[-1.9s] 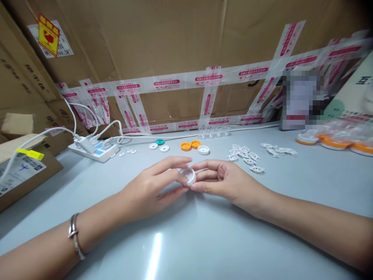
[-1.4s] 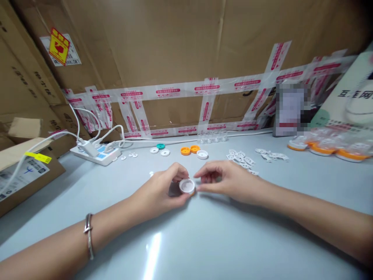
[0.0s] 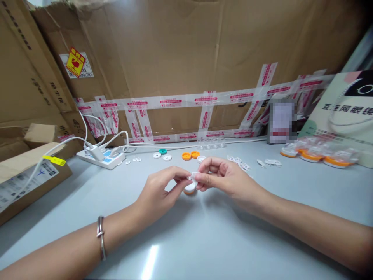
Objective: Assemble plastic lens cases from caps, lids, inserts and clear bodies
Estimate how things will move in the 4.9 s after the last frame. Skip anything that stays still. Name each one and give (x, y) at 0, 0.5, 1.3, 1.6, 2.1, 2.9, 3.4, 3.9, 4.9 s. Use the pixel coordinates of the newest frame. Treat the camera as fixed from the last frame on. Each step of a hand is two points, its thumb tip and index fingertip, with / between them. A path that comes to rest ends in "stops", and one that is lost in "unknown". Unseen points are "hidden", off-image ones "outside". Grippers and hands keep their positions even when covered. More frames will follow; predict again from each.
white lens holder stem insert: (194, 177) (189, 174) (188, 169) (191, 174) (189, 173) (189, 172) (190, 174) (189, 173) (194, 186)
white perforated lens basket flap: hidden (225, 167) (201, 160) (198, 174) (192, 174) (192, 172) (192, 174) (192, 174) (197, 186)
left hand: (189, 182)/(192, 180) (184, 177)/(184, 179) (183, 171)/(182, 172) (184, 177)/(184, 178) (183, 174)/(185, 176) (185, 174)/(185, 176) (186, 176)/(184, 178) (188, 175)/(185, 177) (190, 187)/(190, 191)
right hand: (191, 176)/(199, 174) (225, 170)/(223, 169) (204, 163)/(198, 157) (200, 174)/(202, 169) (195, 171)/(196, 168) (195, 170)/(196, 166) (194, 170)/(192, 166) (194, 173)/(190, 168) (196, 197)/(201, 184)

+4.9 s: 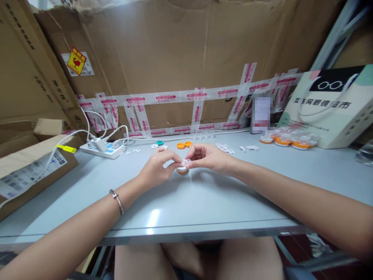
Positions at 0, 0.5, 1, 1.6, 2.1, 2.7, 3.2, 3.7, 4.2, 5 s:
left hand: (181, 164)/(182, 167) (181, 167)/(185, 172) (179, 159)/(177, 162) (179, 159)/(177, 160) (179, 158)/(178, 161) (179, 158)/(177, 161) (183, 163)/(182, 167) (184, 163)/(184, 164) stops
right hand: (186, 169)/(189, 160) (187, 175)/(189, 163) (185, 164)/(180, 156) (185, 163)/(180, 155) (185, 165)/(181, 158) (185, 164)/(181, 158) (183, 169)/(185, 164) (184, 165)/(189, 165) (186, 163)/(185, 164) (206, 140)/(204, 133)

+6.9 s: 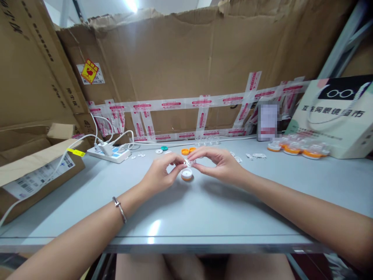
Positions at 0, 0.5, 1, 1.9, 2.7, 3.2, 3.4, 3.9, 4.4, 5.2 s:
white lens holder stem insert: (188, 163) (188, 163) (187, 165) (186, 162) (186, 163) (187, 164) (186, 164) (188, 163) (195, 153) (197, 157)
white perforated lens basket flap: (189, 165) (189, 165) (188, 165) (187, 164) (187, 165) (187, 165) (187, 165) (188, 164) (196, 154) (198, 157)
white perforated lens basket flap: (188, 161) (188, 161) (187, 163) (187, 161) (187, 162) (187, 163) (187, 163) (188, 162) (196, 152) (198, 156)
left hand: (186, 167)/(186, 168) (187, 166)/(187, 168) (186, 167)/(186, 169) (185, 165)/(186, 167) (184, 166)/(185, 167) (184, 166)/(183, 168) (183, 165)/(183, 168) (186, 163)/(183, 167) (190, 185)/(187, 163) (194, 168)/(195, 155)
right hand: (194, 168)/(189, 163) (191, 166)/(190, 158) (190, 169)/(190, 163) (191, 167)/(187, 162) (192, 168)/(188, 164) (195, 170)/(190, 168) (196, 172)/(190, 169) (195, 167)/(188, 166) (199, 157)/(193, 154) (200, 158)/(196, 158)

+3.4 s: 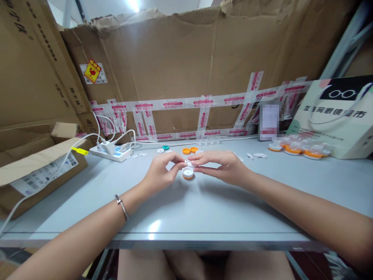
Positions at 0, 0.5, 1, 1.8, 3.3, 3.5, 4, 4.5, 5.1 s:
orange cap with white lid liner: (188, 173) (188, 173) (188, 173) (188, 173) (193, 170) stops
white lens holder stem insert: (188, 163) (190, 162) (197, 152) (199, 156) (193, 165) stops
white perforated lens basket flap: (189, 164) (190, 163) (198, 153) (200, 156) (193, 165) stops
white perforated lens basket flap: (189, 162) (190, 161) (198, 151) (200, 155) (193, 165) stops
clear plastic lens case body: (202, 143) (202, 143) (202, 143) (202, 143) (202, 143) (202, 143) (202, 143) (198, 137) (192, 158)
left hand: (185, 164)/(185, 167) (188, 162)/(185, 166) (192, 183)/(189, 162) (196, 167)/(197, 154) (197, 174)/(192, 170) stops
right hand: (198, 171)/(192, 168) (197, 166)/(191, 164) (201, 156)/(195, 153) (202, 157)/(198, 157) (194, 166)/(189, 165) (194, 166)/(189, 165) (201, 142)/(199, 139) (195, 137)/(195, 134) (193, 164)/(191, 157)

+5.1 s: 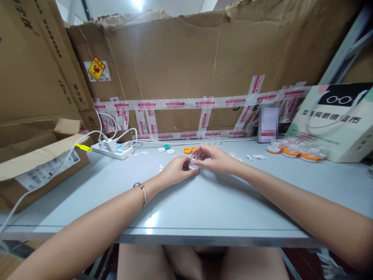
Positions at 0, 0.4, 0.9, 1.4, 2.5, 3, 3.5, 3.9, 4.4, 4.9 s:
orange cap with white lid liner: (194, 166) (192, 166) (196, 161) (195, 161) (193, 160) (194, 158) (195, 159) (274, 135) (292, 150) (289, 153)
white lens holder stem insert: (194, 162) (191, 162) (196, 157) (195, 157) (195, 155) (195, 153) (194, 154) (274, 132) hidden hidden
white perforated lens basket flap: (194, 162) (191, 162) (196, 157) (195, 157) (195, 155) (195, 153) (194, 154) (274, 132) hidden hidden
white perforated lens basket flap: (194, 161) (192, 161) (196, 156) (196, 156) (195, 154) (195, 153) (195, 153) (274, 132) hidden hidden
clear plastic lens case body: (195, 157) (193, 158) (198, 153) (197, 153) (197, 152) (197, 151) (196, 152) (276, 130) (293, 144) (291, 148)
left hand: (198, 171)/(193, 169) (198, 172)/(191, 170) (202, 165)/(201, 159) (202, 164)/(202, 160) (203, 162)/(196, 160) (202, 161)/(197, 158) (203, 169)/(192, 151) (197, 160)/(192, 150) (169, 134)/(168, 130) (134, 152)/(136, 152)
right hand: (194, 163)/(193, 157) (193, 165)/(191, 157) (199, 157)/(196, 148) (198, 158)/(197, 151) (197, 150)/(201, 150) (194, 154)/(201, 148) (193, 157)/(190, 149) (264, 136)/(270, 132) (277, 147)/(291, 142) unknown

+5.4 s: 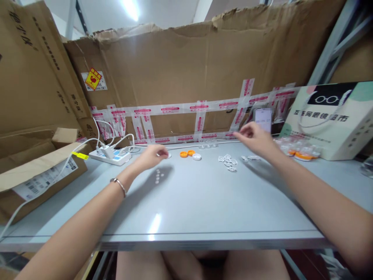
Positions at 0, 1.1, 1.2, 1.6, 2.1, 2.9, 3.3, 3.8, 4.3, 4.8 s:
small white plastic gear: (168, 155) (191, 169) (191, 169) (191, 169) (191, 169) hidden hidden hidden hidden hidden
white round disc with center hole: (158, 154) (158, 154) (158, 154) (158, 155) (190, 163) (187, 169) (188, 170) (187, 169) (185, 167) (186, 162)
tiny white plastic gear: hidden hidden hidden hidden hidden (134, 169) (134, 173) (136, 174) (165, 166) (187, 165)
left hand: (164, 156)/(166, 158) (144, 161)/(145, 161) (149, 158)/(150, 156) (159, 156)/(158, 158) (192, 168)/(194, 162) (131, 171)/(133, 171) (130, 179)/(133, 178) (132, 178)/(135, 180) (163, 166)/(164, 167) (186, 167)/(185, 168)
right hand: (236, 135)/(243, 134) (199, 166)/(200, 168) (199, 167)/(200, 168) (199, 168)/(200, 169) (198, 165)/(199, 167) (190, 174)/(188, 169) (191, 175)/(188, 165) (189, 174)/(186, 168) stops

